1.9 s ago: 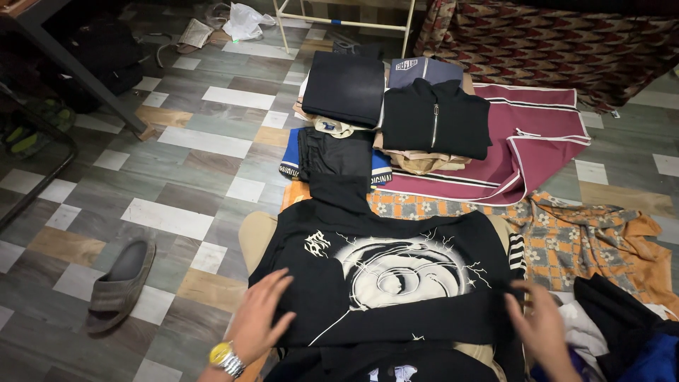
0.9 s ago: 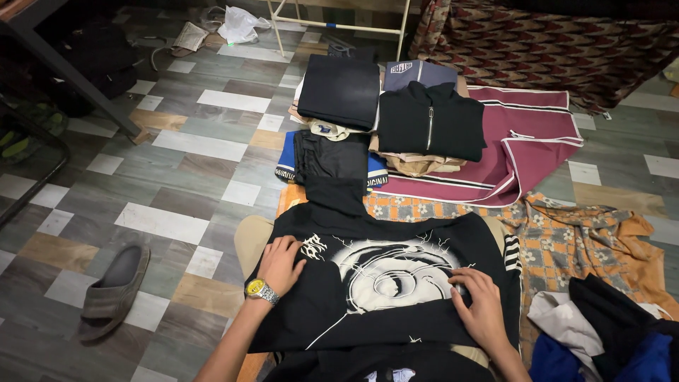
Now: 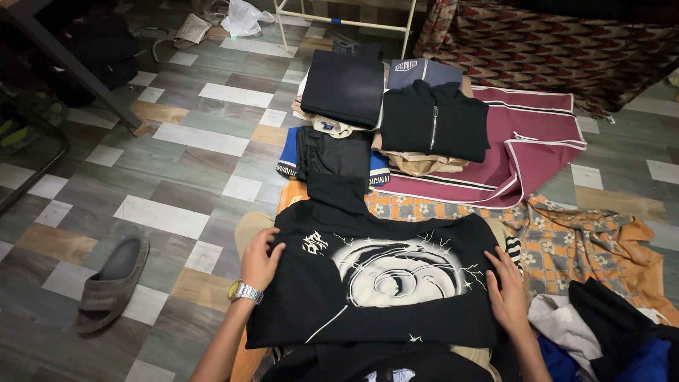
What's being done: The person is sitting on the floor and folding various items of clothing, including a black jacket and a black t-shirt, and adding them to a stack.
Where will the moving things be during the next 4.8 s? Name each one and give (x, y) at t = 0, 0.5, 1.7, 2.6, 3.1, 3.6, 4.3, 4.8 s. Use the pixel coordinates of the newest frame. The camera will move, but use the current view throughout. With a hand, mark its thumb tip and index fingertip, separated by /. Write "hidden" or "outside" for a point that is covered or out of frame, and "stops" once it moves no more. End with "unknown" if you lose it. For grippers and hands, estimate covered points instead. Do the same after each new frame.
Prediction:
left hand: (283, 243)/(280, 231) (266, 248)/(263, 236) (268, 270)/(265, 265) (261, 334)/(255, 337) (229, 340)/(224, 348) (240, 356)/(241, 363) (277, 273)/(273, 262) (278, 227)/(266, 218)
right hand: (490, 271)/(486, 253) (494, 274)/(488, 263) (498, 284)/(498, 287) (505, 348)/(497, 337) (545, 334)/(533, 326) (529, 348)/(519, 344) (357, 320)/(347, 301) (448, 227)/(448, 220)

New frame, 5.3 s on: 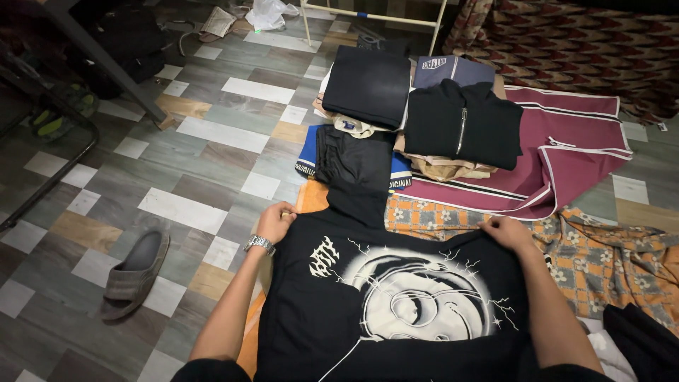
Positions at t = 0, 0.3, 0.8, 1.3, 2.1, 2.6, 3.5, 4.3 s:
left hand: (296, 215)/(297, 211) (299, 219)/(296, 213) (310, 229)/(309, 224) (298, 232)/(292, 224) (248, 245)/(245, 246) (232, 256)/(235, 266) (311, 213)/(306, 217) (318, 207)/(316, 209)
right hand: (478, 223)/(486, 233) (484, 219)/(488, 226) (495, 218)/(495, 220) (493, 217)/(494, 220) (493, 218)/(493, 221) (493, 218)/(493, 221) (499, 218)/(502, 222) (501, 214)/(508, 221)

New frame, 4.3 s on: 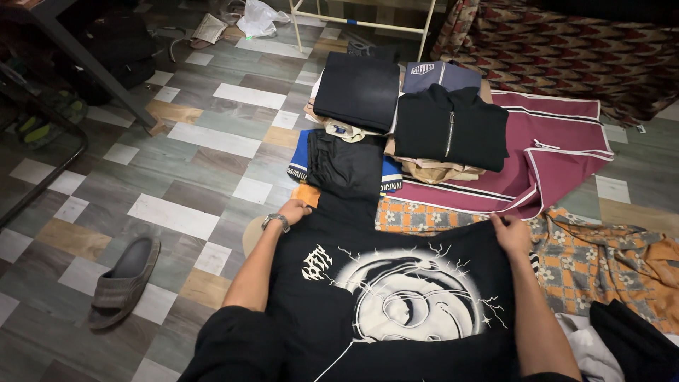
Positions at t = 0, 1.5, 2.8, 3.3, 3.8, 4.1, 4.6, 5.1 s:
black graphic t-shirt: (390, 300) (393, 295) (392, 291) (391, 311) stops
left hand: (312, 211)/(310, 213) (310, 201)/(309, 204) (301, 194)/(297, 199) (280, 277)/(280, 272) (286, 286)/(282, 283) (284, 291)/(282, 291) (283, 292)/(282, 292) (274, 298)/(282, 293)
right hand: (492, 214)/(499, 221) (497, 210)/(500, 218) (515, 209)/(515, 212) (532, 292)/(529, 286) (457, 253)/(447, 247) (347, 251)/(354, 252) (346, 242)/(348, 238) (375, 368)/(363, 360)

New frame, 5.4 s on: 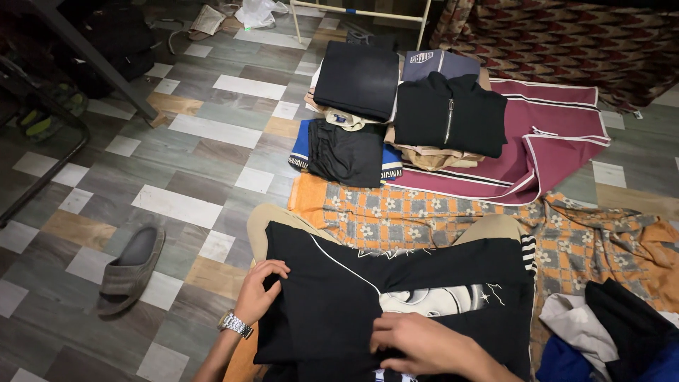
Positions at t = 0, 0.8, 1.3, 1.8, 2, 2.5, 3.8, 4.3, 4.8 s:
black graphic t-shirt: (395, 297) (390, 301) (390, 288) (385, 259) (396, 221) (390, 193) stops
left hand: (277, 283)/(285, 279) (281, 240)/(263, 248) (265, 220)/(256, 217) (277, 186)/(270, 184) (292, 161)/(285, 160) (299, 179)/(292, 178) (303, 184)/(301, 187) (382, 188)/(382, 189) (482, 209)/(471, 205)
right hand: (381, 365)/(375, 354) (498, 241)/(517, 239) (511, 238)/(517, 248) (512, 212)/(517, 224) (517, 179)/(526, 190) (482, 182)/(488, 179) (475, 197)/(492, 205) (473, 199)/(484, 196) (484, 188)/(483, 200)

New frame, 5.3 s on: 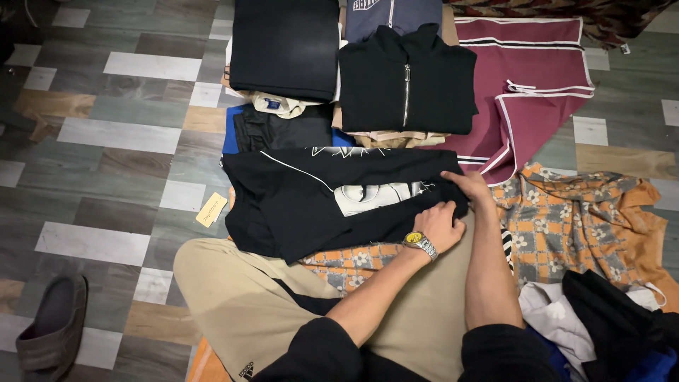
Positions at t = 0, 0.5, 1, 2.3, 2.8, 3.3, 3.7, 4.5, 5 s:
black graphic t-shirt: (342, 199) (366, 209) (328, 211) (334, 209) (333, 211) (334, 215) (336, 211) (373, 237) (337, 239)
left hand: (456, 224)/(452, 215) (481, 240)/(480, 220) (391, 235)/(390, 226) (361, 248)/(359, 246) (367, 251)/(362, 249) (365, 251)/(359, 239) (408, 249)/(409, 249) (443, 296)/(431, 295) (323, 280)/(318, 287)
right hand: (440, 174)/(451, 179) (483, 167)/(489, 160) (370, 185)/(378, 176) (410, 257)/(418, 250) (414, 248)/(418, 248) (412, 242)/(414, 241) (423, 182)/(430, 181) (453, 175)/(463, 189) (320, 178)/(332, 186)

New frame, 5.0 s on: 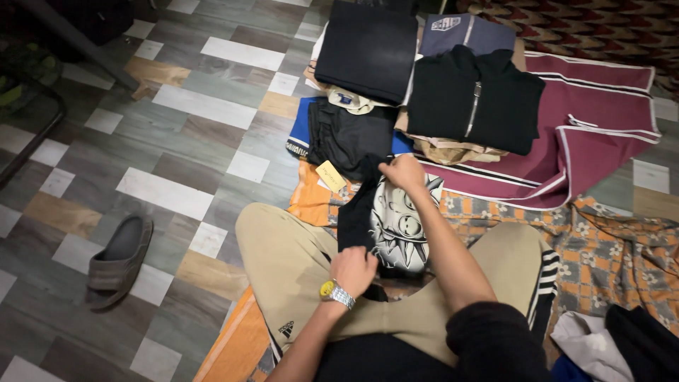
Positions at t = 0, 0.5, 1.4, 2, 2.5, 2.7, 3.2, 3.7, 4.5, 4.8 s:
black graphic t-shirt: (388, 223) (384, 219) (391, 191) (396, 207) (399, 207) stops
left hand: (372, 255)/(364, 262) (351, 236)/(339, 235) (336, 191)/(334, 193) (358, 234)/(359, 230) (356, 179)/(347, 168) (359, 179)/(350, 173) (358, 181)/(353, 189) (352, 179)/(354, 195) (352, 165)/(352, 171) (354, 160)/(348, 173)
right hand: (381, 166)/(390, 176) (368, 154)/(376, 162) (433, 166)/(429, 150) (454, 244)/(447, 242) (440, 199)/(448, 201) (444, 194)/(449, 199) (442, 196)/(451, 199) (440, 194)/(444, 208) (450, 172)/(450, 185) (447, 168)/(453, 182)

